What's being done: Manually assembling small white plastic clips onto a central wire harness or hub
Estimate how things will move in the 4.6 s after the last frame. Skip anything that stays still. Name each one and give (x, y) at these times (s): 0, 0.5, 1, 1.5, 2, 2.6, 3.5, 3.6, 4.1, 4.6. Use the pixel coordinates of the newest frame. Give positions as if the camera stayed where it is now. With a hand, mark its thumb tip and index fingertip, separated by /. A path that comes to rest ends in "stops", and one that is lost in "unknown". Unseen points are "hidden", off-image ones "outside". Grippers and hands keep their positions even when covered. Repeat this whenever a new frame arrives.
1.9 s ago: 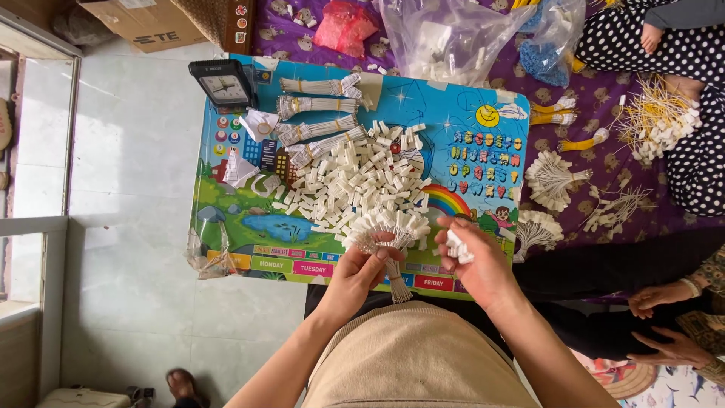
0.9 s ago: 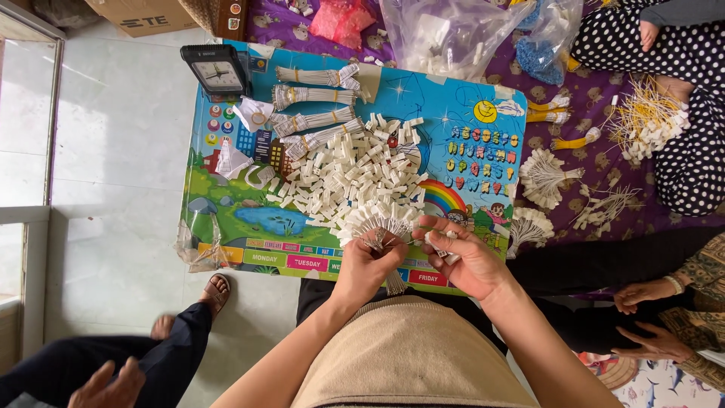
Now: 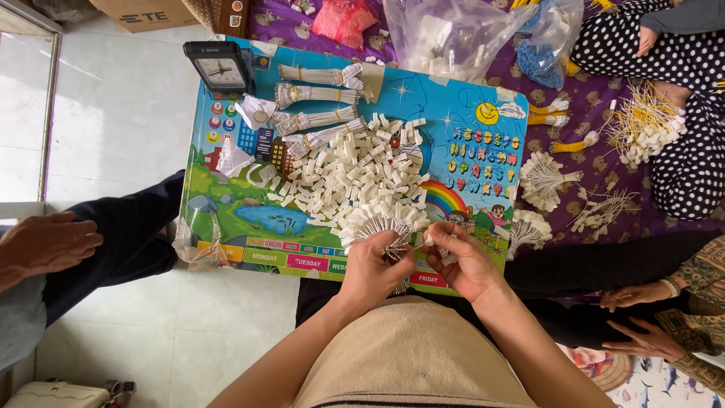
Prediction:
handful of white plastic clips: (443, 250) hidden hidden hidden (454, 254) (456, 261) (447, 267) (450, 262) (466, 242) hidden
left hand: (408, 253)/(401, 262) (408, 248)/(394, 261) (400, 240)/(398, 245) (408, 244)/(417, 241) (410, 239)/(408, 252) (414, 253)/(411, 258) (413, 253)/(413, 261) (412, 253)/(412, 260) (396, 239)/(401, 234) (408, 245)/(406, 252)
right hand: (432, 227)/(432, 227) (423, 230)/(429, 234) (419, 219)/(418, 224) (445, 223)/(446, 231) (442, 228)/(428, 224) (438, 237)/(426, 232) (425, 244)/(414, 244) (424, 244)/(414, 243) (465, 233)/(457, 222) (433, 237)/(426, 234)

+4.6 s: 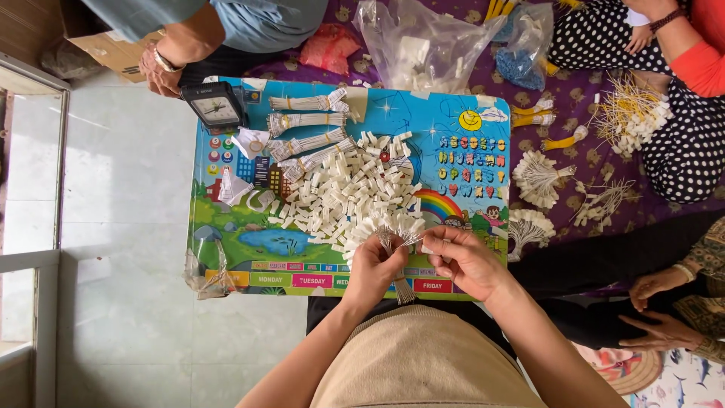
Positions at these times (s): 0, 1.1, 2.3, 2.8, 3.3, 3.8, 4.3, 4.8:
left hand: (406, 250)/(404, 258) (409, 255)/(409, 264) (404, 254)/(414, 253) (413, 259)/(414, 262) (415, 257)/(414, 266) (417, 257)/(413, 265) (405, 253)/(415, 250) (417, 256)/(417, 264)
right hand: (428, 240)/(421, 238) (432, 244)/(427, 237) (443, 232)/(434, 232) (436, 251)/(424, 241) (442, 253)/(430, 246) (435, 251)/(426, 253) (449, 237)/(437, 232) (434, 253)/(430, 249)

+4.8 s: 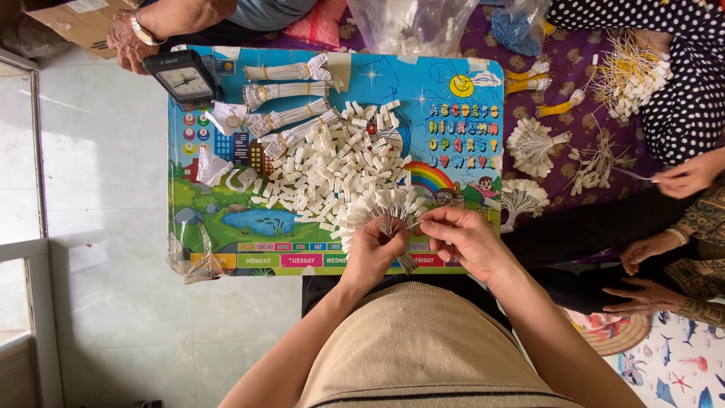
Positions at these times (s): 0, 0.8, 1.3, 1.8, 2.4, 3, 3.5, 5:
left hand: (408, 231)/(408, 240) (407, 235)/(412, 238) (409, 230)/(410, 238) (407, 231)/(405, 239) (407, 227)/(409, 233) (411, 227)/(410, 229) (420, 235)/(418, 239) (387, 223)/(391, 223)
right hand: (425, 228)/(421, 223) (438, 221)/(428, 215) (427, 224)/(419, 220) (420, 226)/(413, 223) (416, 225)/(409, 221) (439, 216)/(431, 206) (437, 211)/(434, 210) (438, 165)/(435, 166)

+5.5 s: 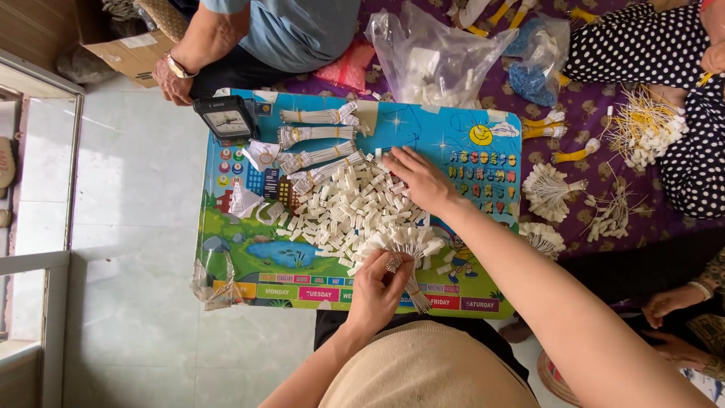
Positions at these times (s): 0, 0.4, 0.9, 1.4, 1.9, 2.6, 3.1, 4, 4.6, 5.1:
handful of white plastic clips: hidden (399, 174) (442, 189) (450, 250) (458, 271) hidden hidden hidden hidden hidden
left hand: (410, 265)/(411, 261) (410, 263)/(417, 264) (413, 257)/(416, 270) (432, 268)/(426, 273) (425, 277)/(421, 286) (418, 274)/(418, 283) (426, 278)/(427, 285) (433, 274)/(432, 278) (426, 276)/(426, 270) (427, 276)/(427, 268)
right hand: (415, 175)/(382, 159) (413, 180)/(397, 171) (438, 182)/(435, 180) (446, 250)/(437, 242) (441, 252)/(436, 251) (440, 249)/(437, 253) (427, 257)/(424, 262) (455, 260)/(447, 257) (445, 250)/(442, 270) (444, 244)/(442, 270)

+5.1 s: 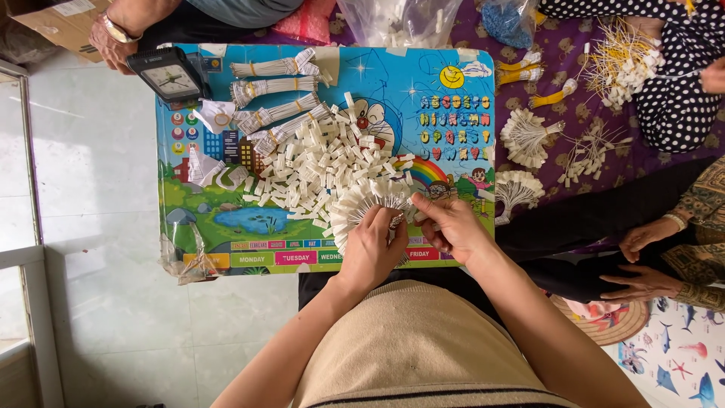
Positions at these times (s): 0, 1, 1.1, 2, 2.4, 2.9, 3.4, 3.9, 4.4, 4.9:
left hand: (399, 227)/(399, 218) (403, 225)/(401, 217) (404, 226)/(402, 218) (398, 223)/(403, 222) (401, 232)/(406, 234) (410, 229)/(408, 227) (408, 233)/(406, 229) (403, 230)/(401, 232) (402, 227)/(400, 232) (400, 226)/(401, 209)
right hand: (415, 193)/(416, 220) (410, 193)/(416, 220) (406, 195)/(412, 221) (428, 226)/(418, 219) (422, 230)/(417, 220) (426, 223)/(418, 218) (432, 219)/(423, 216) (430, 217)/(420, 213) (417, 220)/(410, 216) (446, 200)/(437, 187)

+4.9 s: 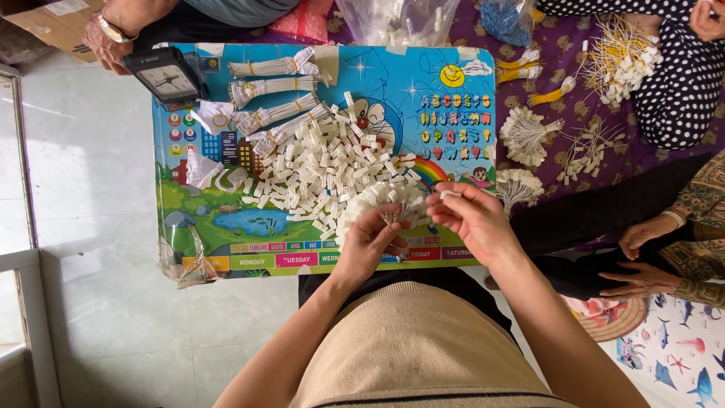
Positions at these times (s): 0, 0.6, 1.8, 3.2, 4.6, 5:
fanned white wire bundle with clips: (385, 211) (376, 207) (374, 214) (366, 215) (362, 208) (362, 207)
handful of white plastic clips: hidden hidden hidden (380, 167) (415, 202) (429, 217)
left hand: (398, 225)/(399, 207) (403, 231)/(400, 232) (396, 232)/(396, 234) (371, 227)/(386, 238) (384, 213)/(383, 222) (386, 220)/(383, 227)
right hand: (445, 198)/(435, 186) (422, 215)/(413, 201) (400, 208)/(401, 213) (370, 173)/(376, 158) (401, 186)/(395, 186) (402, 193)/(415, 200)

